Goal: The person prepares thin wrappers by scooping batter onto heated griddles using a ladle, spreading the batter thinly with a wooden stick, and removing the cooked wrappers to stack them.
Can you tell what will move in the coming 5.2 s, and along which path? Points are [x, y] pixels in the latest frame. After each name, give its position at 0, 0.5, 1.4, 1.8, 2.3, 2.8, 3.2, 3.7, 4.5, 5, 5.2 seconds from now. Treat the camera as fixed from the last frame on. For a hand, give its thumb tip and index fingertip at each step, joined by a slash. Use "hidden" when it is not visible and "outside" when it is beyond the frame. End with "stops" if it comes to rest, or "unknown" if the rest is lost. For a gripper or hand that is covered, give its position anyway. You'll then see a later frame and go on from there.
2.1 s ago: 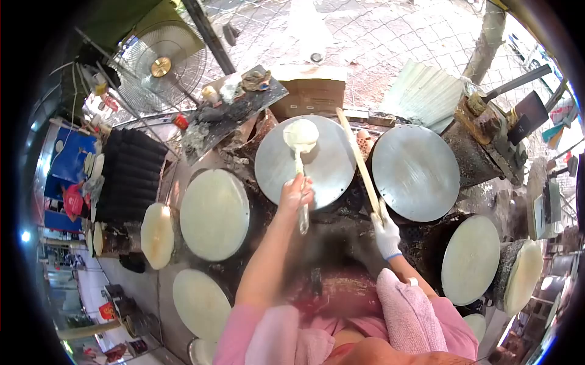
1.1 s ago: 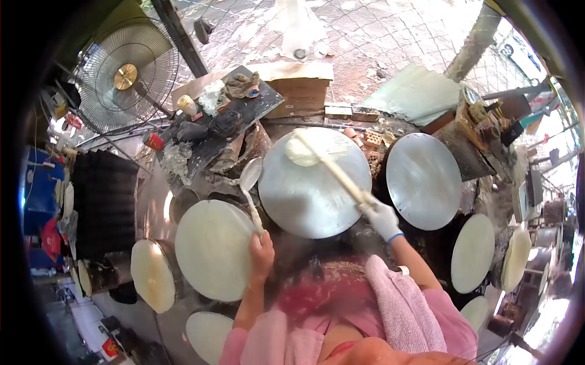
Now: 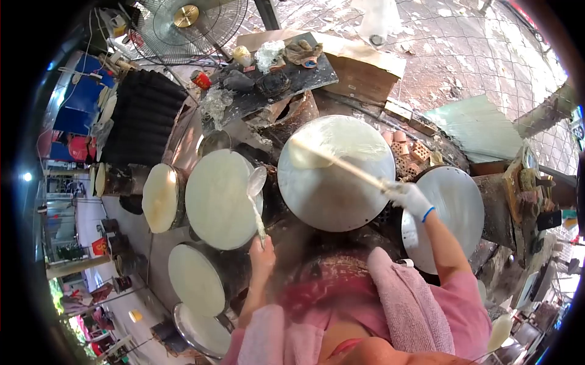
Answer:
metal ladle: [257, 214] [250, 227] [302, 231] [223, 213] [226, 235] [246, 250] [259, 243] [273, 233] [318, 170] [295, 208] [294, 204]
long flat wooden stick: [347, 167] [345, 151] [366, 203] [290, 199] [317, 211] [363, 194] [374, 179] [390, 210] [359, 212] [327, 221] [320, 214]
left hand: [267, 236]/[267, 242] [261, 244]/[260, 249] [291, 257]/[286, 254] [229, 242]/[229, 244] [234, 258]/[235, 261] [262, 275]/[262, 276] [271, 271]/[272, 272] [282, 262]/[281, 265] [320, 181]/[317, 188] [301, 210]/[301, 219] [291, 201]/[295, 209]
right hand: [387, 192]/[385, 189] [383, 174]/[382, 174] [377, 248]/[371, 241] [287, 223]/[294, 224] [323, 247]/[331, 252] [377, 233]/[380, 236] [386, 218]/[401, 205] [381, 240]/[385, 231] [369, 250]/[372, 240] [322, 250]/[327, 242] [318, 251]/[321, 243]

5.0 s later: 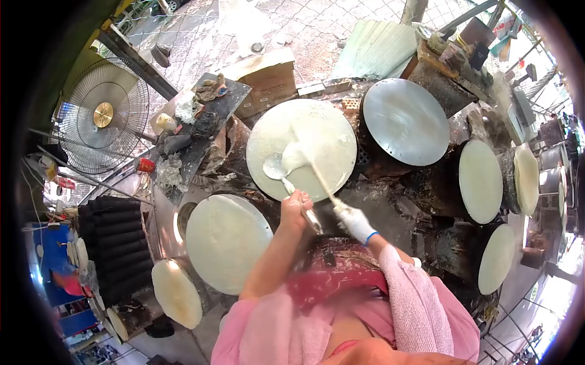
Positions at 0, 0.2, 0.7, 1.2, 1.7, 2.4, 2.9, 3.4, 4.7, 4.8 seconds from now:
metal ladle: [290, 188] [287, 179] [403, 98] [421, 96] [387, 104] [398, 99] [391, 123] [378, 144] [407, 152] [389, 141]
long flat wooden stick: [323, 182] [312, 175] [438, 135] [447, 127] [426, 113] [423, 113] [432, 101] [421, 112] [436, 132] [408, 156]
left hand: [296, 186]/[301, 192] [282, 180]/[290, 182] [400, 106]/[404, 118] [427, 110]/[419, 107] [392, 126]/[389, 131] [409, 126]/[408, 131] [400, 138]/[401, 145] [389, 160]/[390, 168] [408, 174]/[400, 171] [395, 168]/[387, 166]
right hand: [338, 207]/[336, 200] [335, 203]/[332, 199] [446, 172]/[448, 165] [452, 155]/[453, 148] [441, 142]/[439, 139] [448, 132]/[441, 131] [452, 117]/[446, 116] [447, 123]/[439, 122] [443, 159]/[435, 165] [409, 153]/[403, 161]

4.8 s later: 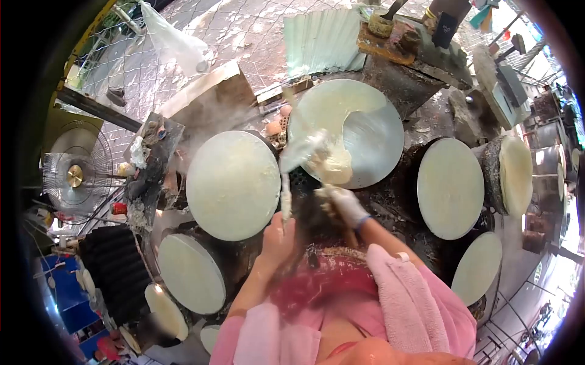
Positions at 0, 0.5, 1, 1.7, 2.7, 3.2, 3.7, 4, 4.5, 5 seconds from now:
metal ladle: [286, 187] [296, 190] [330, 188] [332, 190] [347, 159] [346, 158] [326, 174] [303, 216] [216, 352] outside
long flat wooden stick: [327, 190] [338, 189] [382, 172] [388, 99] [400, 157] [366, 186] [393, 177] [388, 168] [232, 259] [166, 258]
left hand: [291, 220]/[286, 215] [296, 226]/[291, 220] [342, 225]/[338, 224] [344, 222]/[341, 225] [355, 184]/[353, 191] [353, 162]/[353, 169] [314, 185]/[322, 192] [296, 234]/[312, 236] [225, 358]/[231, 354] outside
right hand: [327, 187]/[323, 196] [341, 203]/[346, 208] [394, 192]/[398, 198] [398, 112]/[401, 106] [411, 175]/[408, 168] [372, 211]/[370, 203] [398, 190]/[393, 183] [397, 191]/[397, 177] [273, 267]/[264, 250] [178, 260]/[181, 246]

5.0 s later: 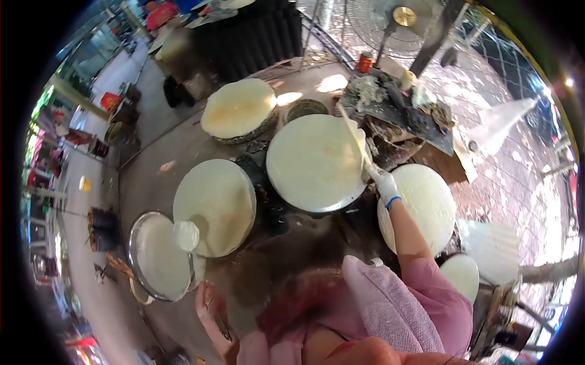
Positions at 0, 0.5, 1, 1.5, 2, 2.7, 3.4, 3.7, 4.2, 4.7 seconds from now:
metal ladle: [198, 269] [185, 302] [150, 302] [140, 284] [136, 262] [126, 270] [133, 268] [131, 272] [154, 266] [182, 274]
long flat wooden stick: [359, 146] [287, 91] [129, 130] [239, 176] [248, 187] [150, 152] [154, 97] [202, 134] [175, 195] [196, 281]
thin round wrapper: [316, 162] [300, 162] [161, 166] [214, 208] [214, 208] [168, 210] hidden hidden hidden hidden
thin round wrapper: [214, 207] [214, 207] [214, 207] hidden hidden [221, 197] [238, 108] stops
left hand: [197, 286]/[205, 283] [189, 322]/[193, 313] [152, 309]/[156, 307] [140, 294]/[144, 292] [133, 274]/[137, 271] [126, 278]/[130, 277] [133, 278]/[137, 276] [130, 284]/[136, 282] [154, 281]/[156, 283] [182, 282]/[183, 288]
right hand: [368, 167]/[371, 164] [317, 139]/[322, 124] [135, 161]/[143, 145] [233, 205]/[239, 196] [235, 214]/[257, 201] [161, 195]/[166, 179] [171, 89]/[172, 86] [213, 129]/[213, 122] [194, 219]/[189, 201] [205, 316]/[212, 305]

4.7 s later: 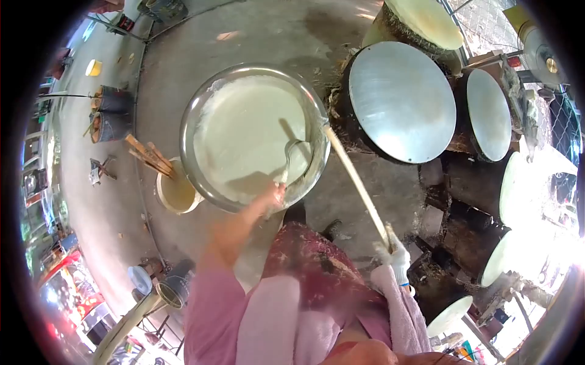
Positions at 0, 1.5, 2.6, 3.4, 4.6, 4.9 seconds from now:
metal ladle: [286, 172] [425, 110] [390, 97] [373, 136] [370, 194] [371, 148]
long flat wooden stick: [360, 189] [455, 172] [439, 102] [442, 97] [445, 92] [439, 107]
left hand: [285, 184]/[280, 193] [422, 106]/[426, 121] [396, 120]/[385, 116] [390, 166]/[388, 177] [393, 211]/[388, 216] [387, 169]/[377, 174]
right hand: [378, 244]/[390, 228] [445, 224]/[447, 210] [450, 138]/[444, 140] [466, 130]/[460, 125] [466, 97]/[455, 90] [467, 109]/[456, 107]

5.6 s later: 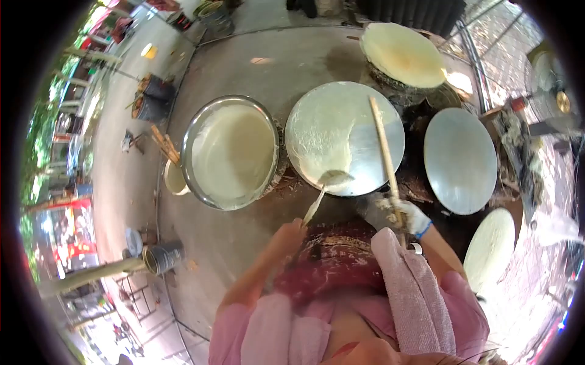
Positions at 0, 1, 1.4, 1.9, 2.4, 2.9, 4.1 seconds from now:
metal ladle: [315, 204] [235, 222] [255, 240] [259, 237] [284, 216] [355, 126] [491, 157]
long flat wooden stick: [388, 164] [360, 159] [381, 158] [386, 125] [390, 181] [396, 181] [494, 201]
left hand: [303, 229]/[298, 230] [247, 245]/[245, 247] [269, 257]/[271, 260] [273, 257]/[275, 261] [293, 236]/[291, 240] [356, 136]/[351, 142] [491, 160]/[486, 169]
right hand: [395, 199]/[384, 199] [365, 194]/[370, 202] [395, 188]/[399, 196] [402, 148]/[415, 136] [392, 211]/[388, 204] [391, 220]/[394, 213] [473, 237]/[480, 234]

